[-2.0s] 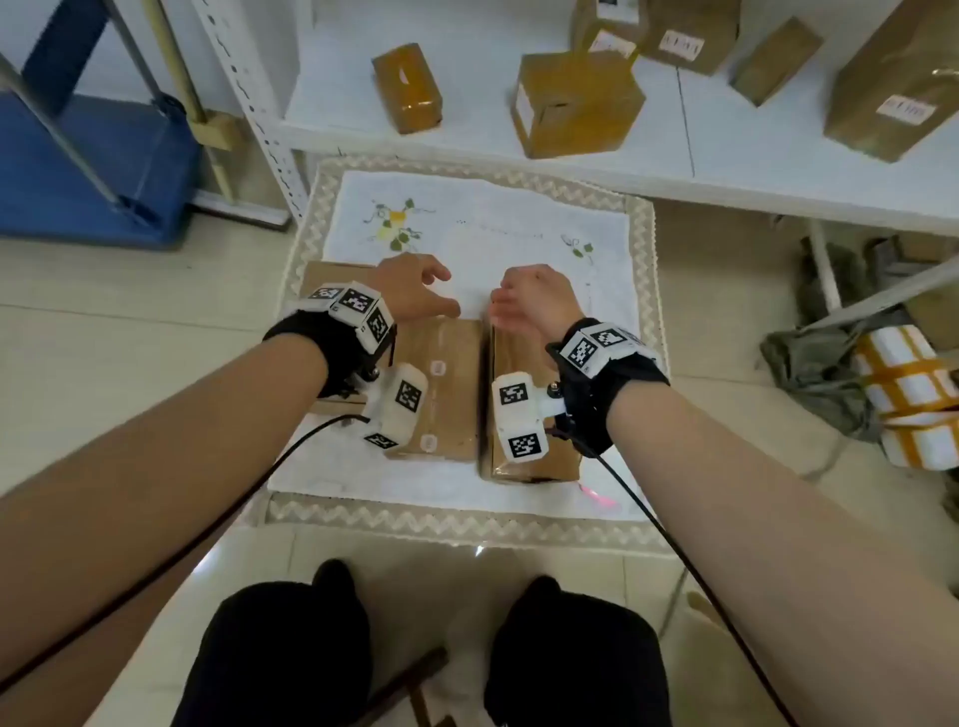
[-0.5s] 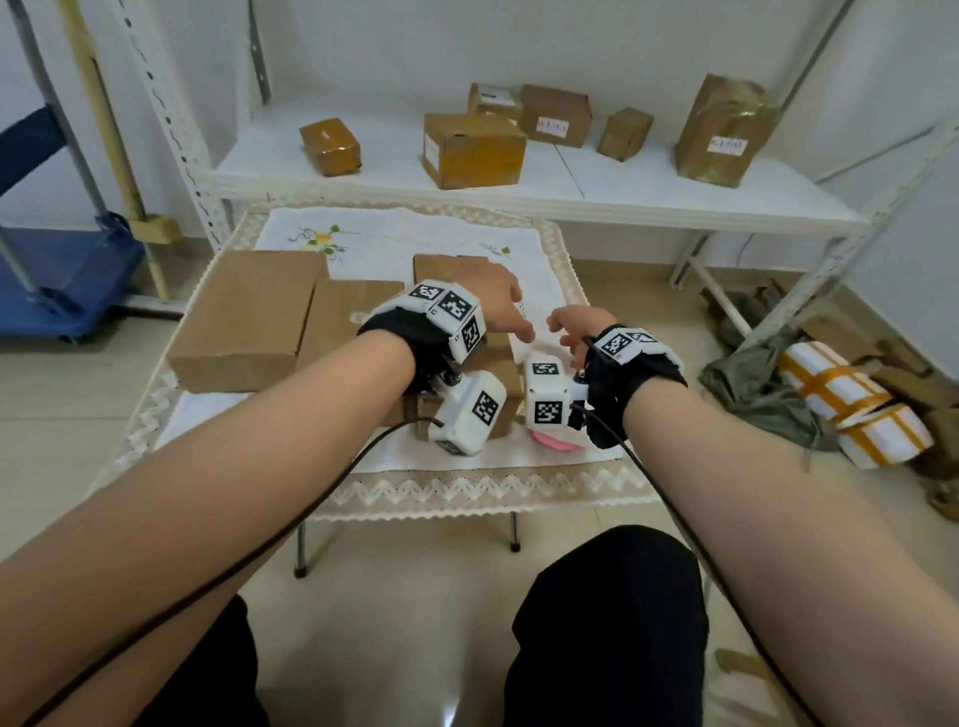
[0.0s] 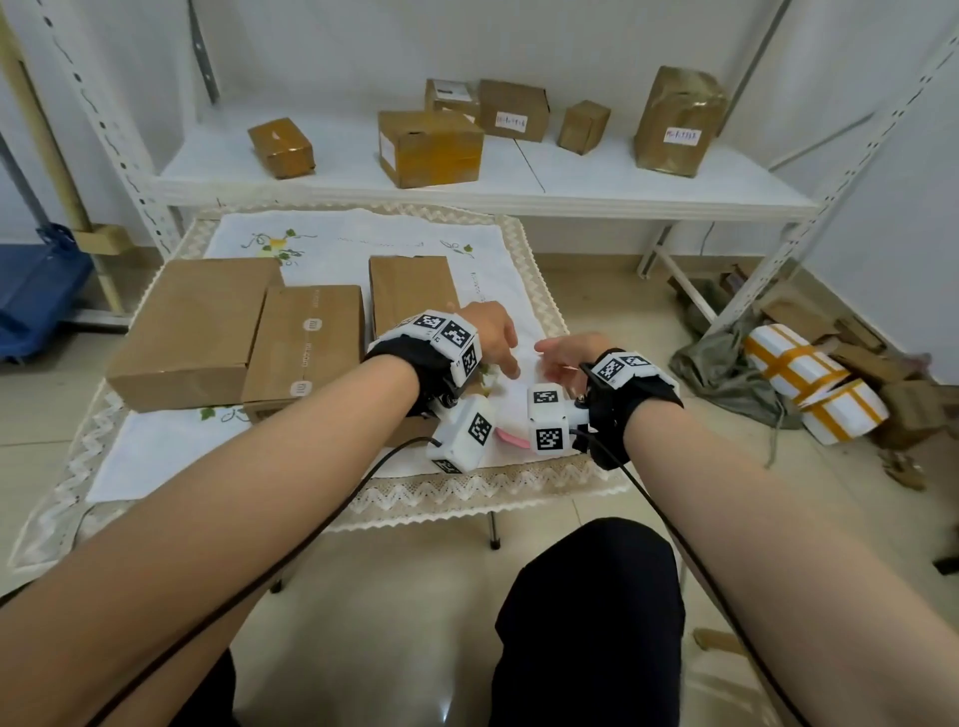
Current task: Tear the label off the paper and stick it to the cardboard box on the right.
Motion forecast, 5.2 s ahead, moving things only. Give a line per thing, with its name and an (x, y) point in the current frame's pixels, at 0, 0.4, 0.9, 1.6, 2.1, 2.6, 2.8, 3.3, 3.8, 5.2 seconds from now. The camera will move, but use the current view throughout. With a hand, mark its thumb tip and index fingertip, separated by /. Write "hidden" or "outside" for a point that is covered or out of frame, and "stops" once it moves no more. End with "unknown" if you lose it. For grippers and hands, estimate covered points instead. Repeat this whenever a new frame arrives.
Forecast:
white printed shipping label: hidden hidden hidden hidden hidden hidden hidden (534, 323) (529, 344) (519, 357)
white backing paper strip: (514, 397) (524, 384) (541, 329) (528, 314) (520, 283) (521, 277) (526, 281) (531, 364) (533, 370) (543, 386)
left hand: (520, 371)/(512, 342) (518, 355)/(510, 334) (497, 298)/(493, 300) (494, 287)/(492, 272) (484, 247)/(483, 235) (503, 245)/(503, 237) (520, 253)/(518, 255) (530, 327)/(531, 325) (538, 328)/(539, 323) (536, 313)/(539, 312)
right hand: (545, 370)/(533, 356) (521, 353)/(522, 337) (516, 319)/(522, 339) (530, 328)/(527, 328) (537, 308)/(533, 324) (520, 316)/(526, 327) (536, 310)/(532, 317) (565, 294)/(545, 300) (545, 314)/(538, 312) (538, 320)/(527, 327)

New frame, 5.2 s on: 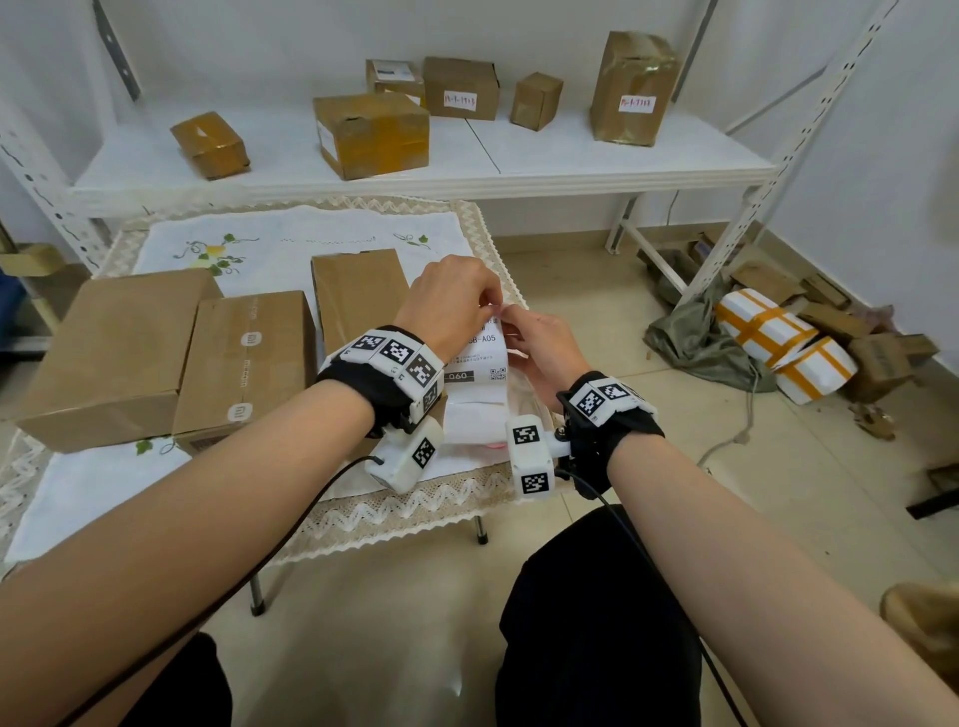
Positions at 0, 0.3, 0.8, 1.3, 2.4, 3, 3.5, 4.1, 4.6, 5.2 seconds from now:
left hand: (493, 306)/(496, 304) (494, 309)/(493, 308) (488, 308)/(490, 312) (476, 320)/(477, 326) (488, 304)/(486, 306) (494, 306)/(493, 289) (507, 315)/(487, 305) (495, 305)/(489, 307) (492, 306)/(491, 308) (488, 311)/(490, 313)
right hand: (496, 313)/(485, 321) (495, 315)/(483, 324) (501, 310)/(486, 327) (499, 306)/(495, 325) (498, 300)/(492, 312) (496, 308)/(485, 297) (507, 309)/(501, 298) (502, 316)/(496, 305) stops

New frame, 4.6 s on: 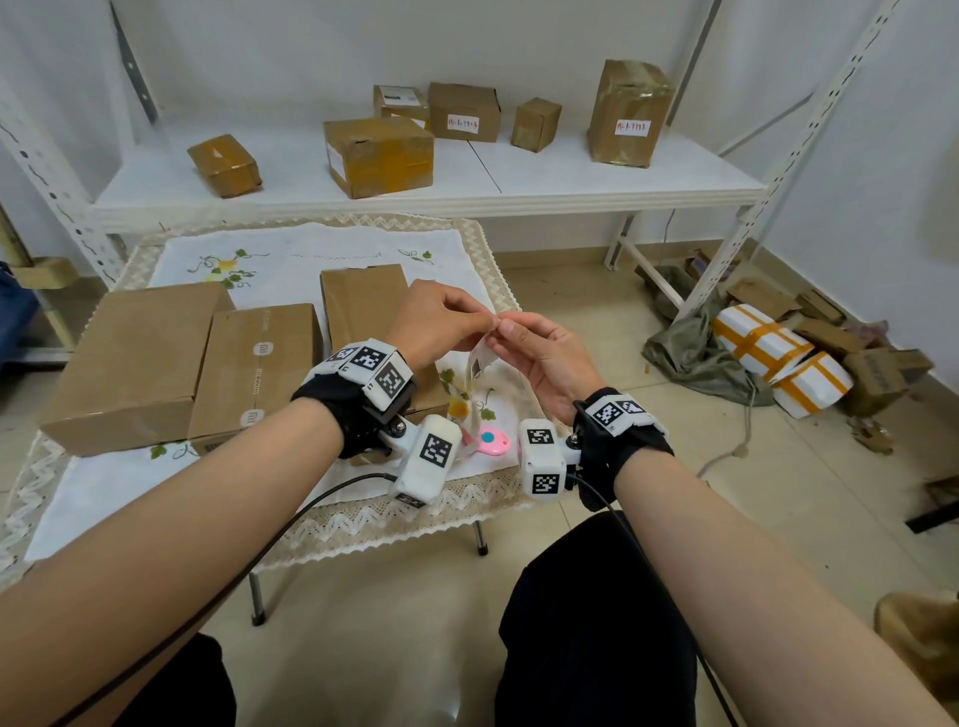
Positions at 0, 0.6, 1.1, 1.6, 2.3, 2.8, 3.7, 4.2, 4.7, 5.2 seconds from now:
white printed shipping label: (478, 360) (480, 358) (474, 363) (483, 360) (486, 356) (485, 345) (474, 324) (462, 315) (438, 305) (435, 283)
white backing paper strip: (474, 402) (477, 406) (480, 420) (483, 425) (478, 426) (484, 421) (485, 426) (481, 432) (479, 432) (482, 412)
left hand: (492, 319)/(492, 321) (489, 323)/(491, 326) (476, 309)/(480, 319) (480, 298)/(475, 302) (456, 291)/(453, 300) (451, 284)/(446, 295) (429, 278)/(444, 292) (407, 268)/(424, 277) (377, 265)/(400, 269) (369, 255)/(404, 260)
right hand: (505, 328)/(499, 318) (502, 332)/(499, 324) (511, 333)/(496, 320) (502, 326)/(502, 317) (514, 344)/(501, 332) (508, 339)/(508, 344) (512, 368)/(504, 354) (512, 378)/(505, 364) (512, 378)/(505, 363) (503, 362)/(498, 345)

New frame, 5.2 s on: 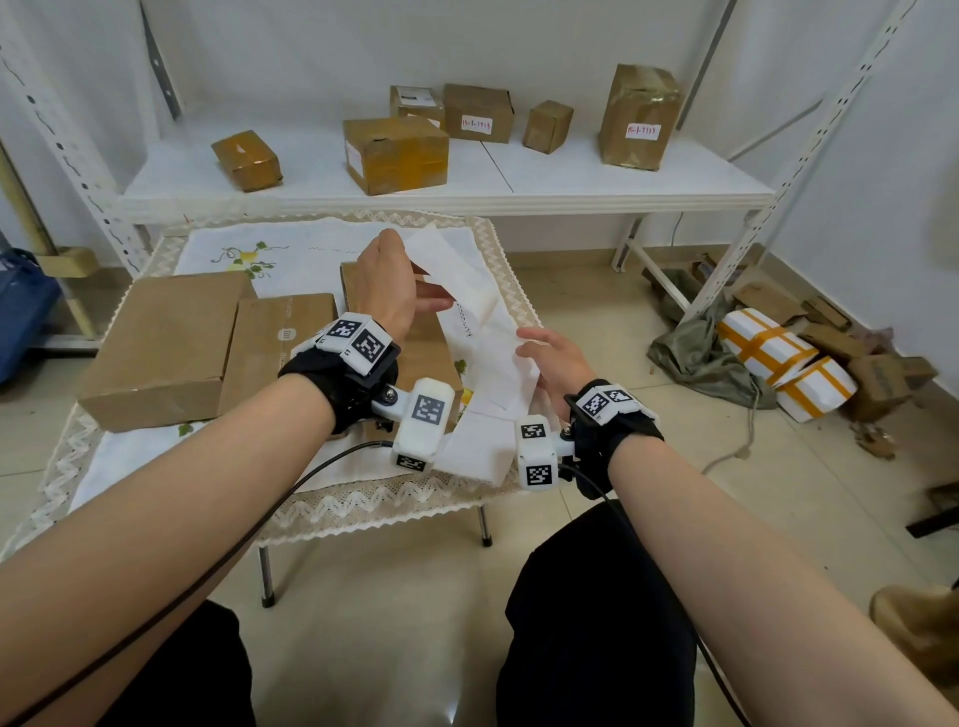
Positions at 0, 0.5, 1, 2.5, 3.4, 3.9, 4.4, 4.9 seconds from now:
white printed shipping label: (453, 274) (467, 278) (444, 267) (465, 327) (451, 343) (449, 311) (432, 307) (431, 311)
white backing paper strip: (493, 400) (415, 458) stops
narrow brown cardboard box: (417, 348) (417, 348) (417, 348) (388, 343) (387, 347) (390, 350) (391, 352) (386, 364)
left hand: (392, 246)/(424, 252) (400, 248)/(425, 254) (374, 246)/(393, 248) (367, 306)/(367, 318) (385, 354)/(362, 303) (401, 342)/(378, 290) (390, 331)/(355, 275) (386, 343)/(351, 286)
right hand: (514, 354)/(510, 338) (493, 291)/(498, 284) (495, 307)/(496, 256) (465, 314)/(467, 311) (453, 333)/(446, 336) (454, 302)/(447, 299) (439, 298)/(420, 301) (432, 300)/(424, 305)

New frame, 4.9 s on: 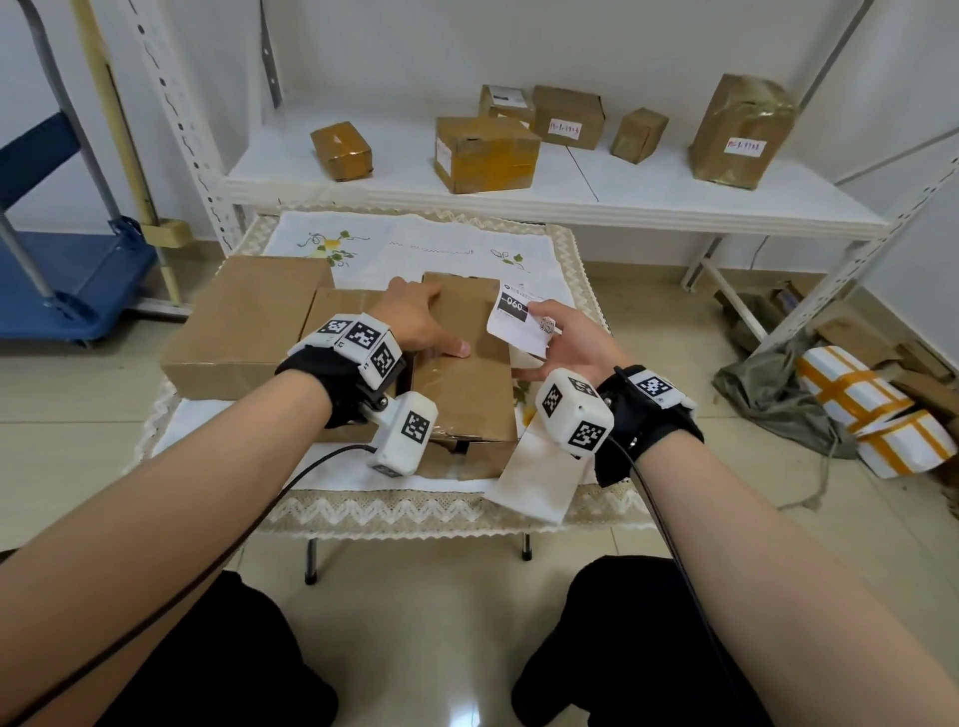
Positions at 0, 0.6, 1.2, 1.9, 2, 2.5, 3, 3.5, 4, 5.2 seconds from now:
white printed shipping label: (520, 321) (487, 315) (476, 333) (476, 338) (476, 332) (473, 342) stops
left hand: (470, 348)/(438, 286) (478, 333)/(461, 331) (471, 331)/(449, 336) (461, 347)/(443, 326) (460, 347)/(442, 322) (456, 354)/(438, 285) (453, 347)/(455, 334) (452, 350)/(456, 333) (456, 349)/(459, 329) (454, 359)/(457, 338)
right hand: (522, 310)/(514, 314) (490, 326)/(483, 303) (489, 329)/(483, 316) (491, 333)/(502, 319) (490, 331)/(505, 313) (480, 342)/(481, 319) (480, 338)/(474, 319) (475, 344)/(474, 321) (463, 336)/(485, 317) (460, 345)/(484, 325)

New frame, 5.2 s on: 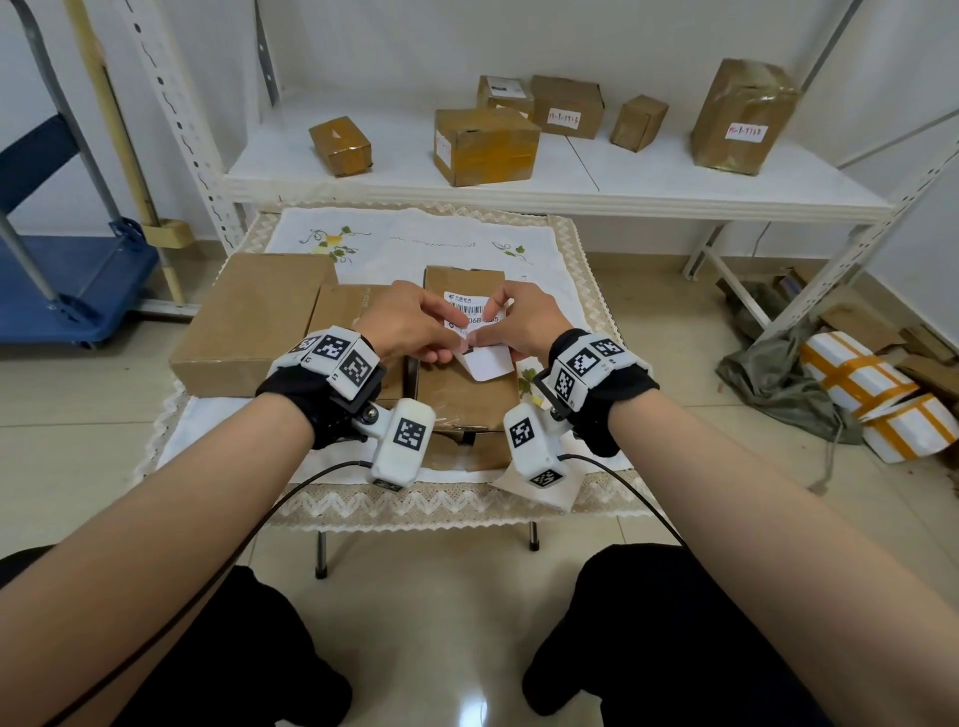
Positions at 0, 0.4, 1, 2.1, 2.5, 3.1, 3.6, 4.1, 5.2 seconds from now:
left hand: (459, 351)/(462, 330) (460, 354)/(460, 331) (459, 356)/(460, 331) (460, 350)/(463, 328) (458, 353)/(462, 322) (450, 367)/(472, 341) (470, 375)/(476, 356) (471, 368)/(476, 352) (462, 347)/(463, 337)

